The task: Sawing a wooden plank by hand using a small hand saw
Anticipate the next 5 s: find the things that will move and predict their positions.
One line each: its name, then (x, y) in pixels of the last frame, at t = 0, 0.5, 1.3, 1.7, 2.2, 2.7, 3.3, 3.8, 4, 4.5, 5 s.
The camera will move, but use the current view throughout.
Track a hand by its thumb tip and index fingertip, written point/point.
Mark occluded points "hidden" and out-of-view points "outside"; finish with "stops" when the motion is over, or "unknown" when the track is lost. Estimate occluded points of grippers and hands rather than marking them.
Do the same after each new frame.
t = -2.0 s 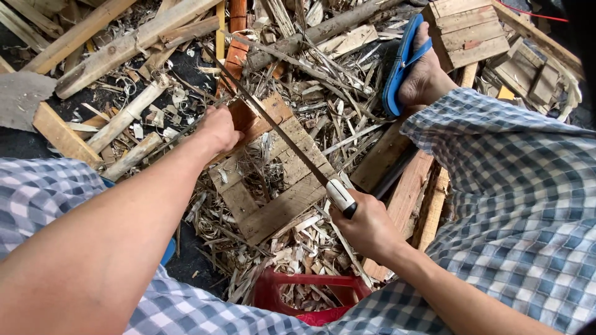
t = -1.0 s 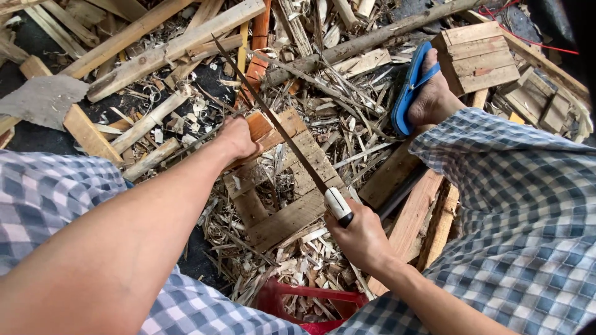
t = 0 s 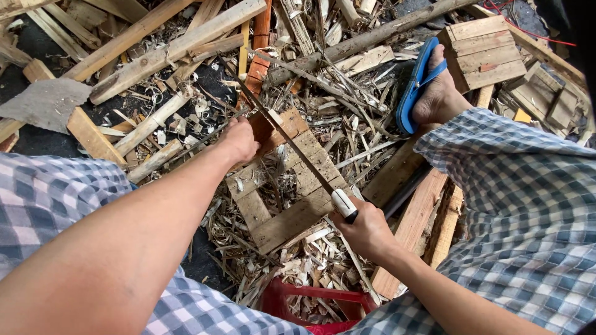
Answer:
hand saw with white and black handle: (310, 167) (308, 162) (295, 145) (292, 145) (290, 141) (298, 153) (288, 144) (302, 157) (305, 142) (330, 184) (298, 149)
left hand: (258, 148)/(241, 127) (259, 152)/(241, 131) (259, 151)/(241, 129) (260, 152)/(240, 128) (259, 153)/(240, 131) (259, 150)/(241, 127) (256, 149)/(241, 130) (266, 158)/(248, 134) (261, 155)/(245, 135) (258, 149)/(241, 130) (255, 150)/(237, 128)
right hand: (329, 223)/(334, 223) (322, 209)/(327, 207) (318, 198)/(321, 191) (312, 198)/(318, 194) (312, 199)/(317, 195) (317, 202)/(323, 197) (311, 198)/(313, 190) (316, 218)/(321, 216) (318, 205)/(321, 205) (349, 238)/(352, 237) (320, 209)/(323, 207)

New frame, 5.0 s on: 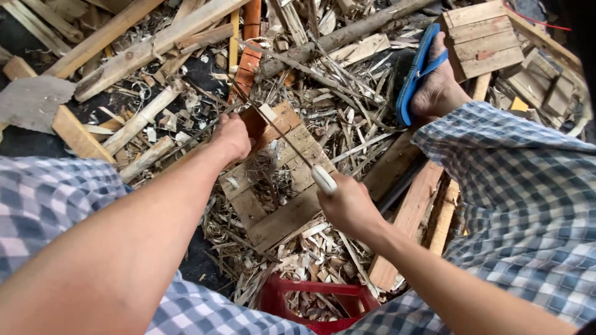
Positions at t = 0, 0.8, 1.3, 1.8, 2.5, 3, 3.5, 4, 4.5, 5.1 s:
hand saw with white and black handle: (293, 148) (312, 175) (314, 184) (317, 186) (281, 143) (283, 145) (283, 149) (287, 153) (327, 199) (359, 157)
left hand: (249, 149)/(230, 126) (252, 147)/(235, 125) (248, 148)/(234, 120) (246, 148)/(235, 119) (250, 149)/(236, 126) (250, 147)/(234, 125) (247, 149)/(232, 121) (238, 151)/(232, 120) (239, 156)/(235, 134) (264, 154)/(235, 122)
right hand: (318, 209)/(320, 206) (328, 224)/(332, 217) (335, 227)/(338, 227) (336, 226)/(338, 229) (302, 197)/(307, 194) (301, 199)/(305, 194) (306, 198)/(310, 199) (315, 204)/(313, 198) (351, 254)/(363, 264) (358, 219)/(359, 220)

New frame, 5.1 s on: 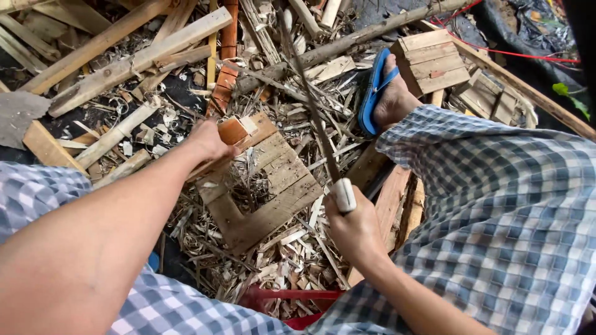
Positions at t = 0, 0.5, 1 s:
hand saw with white and black handle: (327, 149) (350, 167) (337, 174)
reddish-brown varnished plank: (228, 133) (194, 164) (188, 169)
left hand: (241, 154)/(213, 125) (204, 166)/(168, 135) (201, 168)/(180, 150)
right hand: (329, 205)/(329, 207) (340, 213)/(345, 217) (329, 225)/(348, 216)

